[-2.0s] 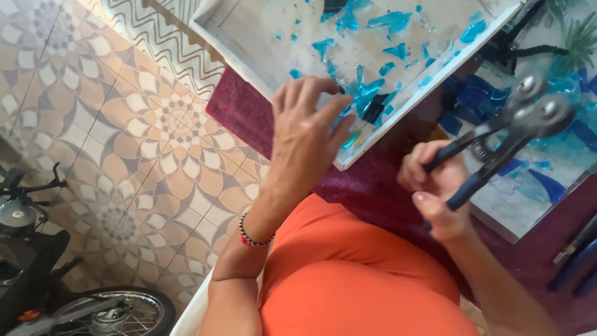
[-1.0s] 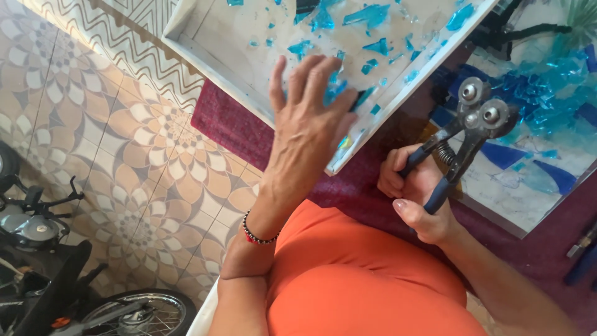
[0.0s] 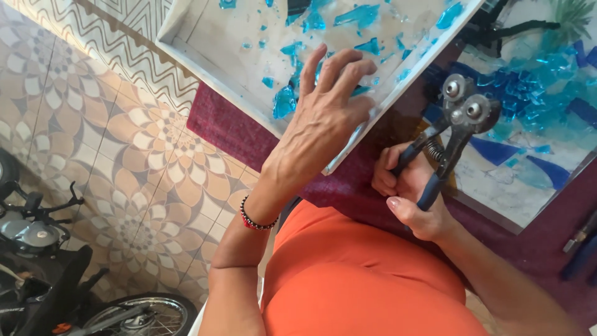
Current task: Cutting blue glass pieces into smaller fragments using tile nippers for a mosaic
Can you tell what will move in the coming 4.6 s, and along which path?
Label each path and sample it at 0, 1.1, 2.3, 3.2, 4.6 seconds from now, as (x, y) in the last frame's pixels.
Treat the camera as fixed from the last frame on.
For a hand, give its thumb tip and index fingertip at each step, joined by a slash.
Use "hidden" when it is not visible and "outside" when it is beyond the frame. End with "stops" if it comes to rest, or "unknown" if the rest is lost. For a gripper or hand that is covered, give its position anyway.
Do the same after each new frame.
wheeled tile nippers with dark blue handles: (444, 142) (548, 139) outside outside outside
left hand: (369, 109)/(362, 114) (327, 94)/(326, 75) (376, 51)/(397, 45) (412, 47)/(405, 55) (357, 49)/(361, 47)
right hand: (389, 196)/(391, 173) (433, 180)/(450, 160) (479, 44)/(504, 11) (493, 51)/(524, 14) (489, 57)/(510, 17)

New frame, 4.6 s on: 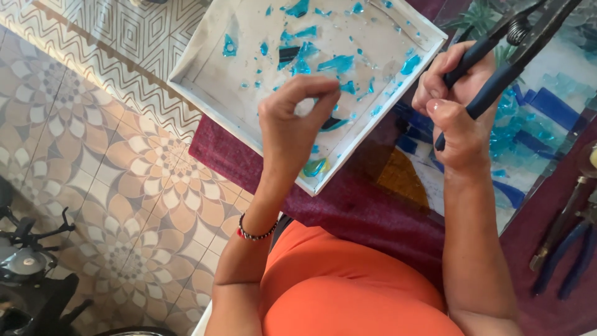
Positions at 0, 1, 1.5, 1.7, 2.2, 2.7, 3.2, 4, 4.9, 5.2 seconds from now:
wheeled tile nippers with dark blue handles: (513, 42) (521, 39) (500, 43) (494, 44) (461, 51) (398, 118) (398, 115) (398, 119) (381, 132) (379, 128)
small blue glass piece: hidden hidden hidden hidden hidden hidden (317, 85) (324, 79) (342, 79) (343, 77)
left hand: (336, 92)/(338, 91) (347, 73)/(352, 67) (344, 93)/(341, 86) (346, 87)/(340, 91) (330, 81)/(312, 39) (325, 88)/(314, 52) (318, 91)/(321, 81) (320, 89)/(318, 54) (336, 83)/(340, 71) (336, 82)/(341, 70)
right hand: (436, 100)/(448, 72) (441, 100)/(454, 72) (427, 102)/(439, 73) (423, 101)/(434, 75) (415, 126)/(410, 99) (387, 184)/(376, 163) (390, 178)/(376, 156) (395, 182)/(377, 156) (385, 193)/(359, 163) (384, 190)/(366, 170)

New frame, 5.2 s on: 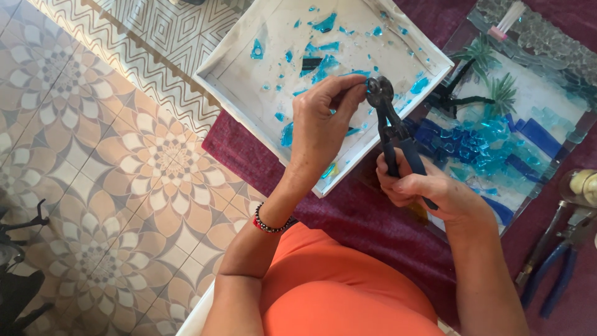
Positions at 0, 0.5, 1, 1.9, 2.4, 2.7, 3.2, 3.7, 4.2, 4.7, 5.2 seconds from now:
wheeled tile nippers with dark blue handles: (393, 133) (389, 135) (367, 140) (370, 139) (367, 142) (366, 142) (361, 144) (365, 138) (426, 115) (422, 116) (404, 121)
small blue glass piece: (367, 83) (371, 82) hidden hidden (351, 90) (346, 93) (338, 96) (342, 91) (351, 87) (359, 83) (359, 83)
left hand: (360, 87)/(365, 76) (367, 86)/(356, 60) (332, 58)/(378, 66) (347, 88)/(359, 62) (352, 99)/(356, 81) (350, 96)/(354, 78) (318, 80)/(350, 58) (327, 66)/(368, 61) (364, 95)/(336, 55) (362, 86)/(360, 82) (362, 90)/(363, 83)
right hand: (394, 190)/(377, 172) (378, 192)/(379, 179) (353, 186)/(354, 185) (360, 180)/(360, 186) (362, 189)/(348, 183) (362, 196)/(346, 182) (355, 197)/(351, 189) (358, 190)/(358, 183) (397, 169)/(396, 158) (396, 172)/(394, 158) (383, 179)/(379, 156)

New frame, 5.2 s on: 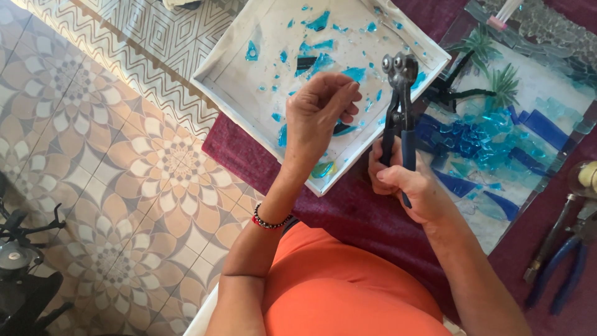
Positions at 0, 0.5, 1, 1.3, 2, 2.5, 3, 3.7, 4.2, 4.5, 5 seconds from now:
wheeled tile nippers with dark blue handles: (398, 118) (385, 127) (374, 134) (374, 135) (374, 133) (373, 131) (374, 133) (380, 130) (378, 137) stops
small blue glass piece: (350, 81) (350, 81) (350, 85) (351, 85) (349, 85) (347, 86) (349, 87) (350, 92) (346, 94) stops
left hand: (354, 88)/(355, 82) (343, 93)/(341, 76) (347, 91)/(344, 77) (348, 91)/(347, 79) (345, 94)/(345, 78) (343, 92)/(344, 79) (345, 93)/(346, 81) (346, 100)/(348, 91) stops
right hand: (379, 177)/(375, 154) (372, 186)/(361, 163) (368, 193)/(349, 167) (369, 196)/(347, 167) (371, 191)/(358, 172) (369, 187)/(364, 172) (373, 190)/(355, 172) (377, 190)/(356, 167) (382, 199)/(357, 172) (382, 194)/(360, 177) (385, 192)/(360, 174)

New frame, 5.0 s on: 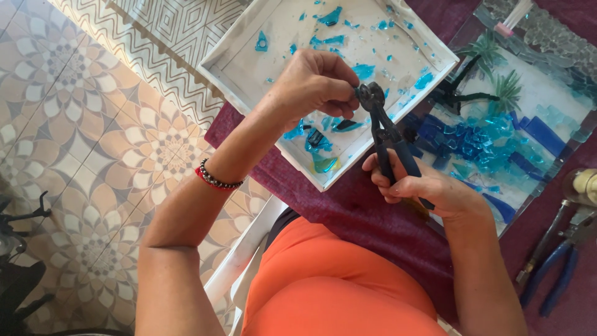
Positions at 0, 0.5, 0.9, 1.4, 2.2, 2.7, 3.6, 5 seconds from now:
wheeled tile nippers with dark blue handles: (386, 137) (385, 138) (382, 137) (382, 135) (378, 136) (376, 138) (373, 136) (389, 123)
left hand: (354, 94)/(359, 87) (355, 91)/(358, 88) (354, 94)/(357, 90) (355, 92)/(355, 89) (351, 91)/(349, 87) (347, 93)/(344, 90) (349, 91)/(346, 88) (343, 98)/(363, 79)
right hand: (391, 189)/(366, 170) (393, 192)/(361, 168) (392, 192)/(362, 175) (383, 188)/(378, 179) (384, 190)/(370, 178) (379, 190)/(374, 179) (372, 184)/(371, 179) (390, 175)/(371, 160)

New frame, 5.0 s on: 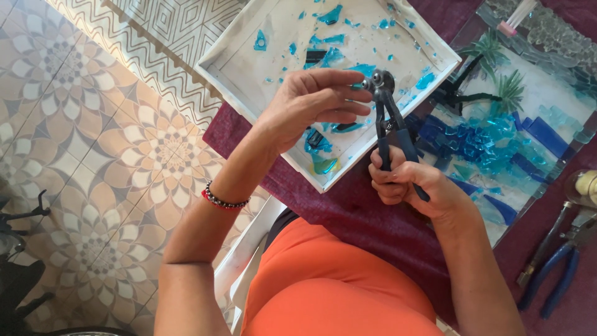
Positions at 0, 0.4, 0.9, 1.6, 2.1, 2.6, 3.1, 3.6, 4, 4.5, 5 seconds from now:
wheeled tile nippers with dark blue handles: (390, 125) (389, 126) (391, 124) (390, 126) (378, 136) (375, 138) (372, 135) (371, 136) (371, 132) (381, 129) (383, 126)
small blue glass piece: (358, 86) (355, 85) (348, 85) (339, 85) (352, 93) (350, 92) stops
left hand: (343, 100)/(364, 80) (349, 88)/(359, 76) (335, 77)/(349, 64) (341, 91)/(338, 81) (348, 98)/(346, 91) (346, 100)/(345, 93) (346, 100)/(342, 95) (345, 99)/(340, 94) (345, 94)/(340, 90) (342, 89)/(352, 80) (341, 92)/(341, 67)
right hand: (391, 177)/(371, 162) (390, 180)/(369, 163) (389, 177)/(380, 165) (387, 182)/(373, 162) (381, 193)/(366, 171) (376, 195)/(362, 174) (371, 189)/(360, 174) (372, 192)/(363, 174) (369, 185)/(370, 178) (378, 181)/(374, 171) (384, 181)/(375, 170)

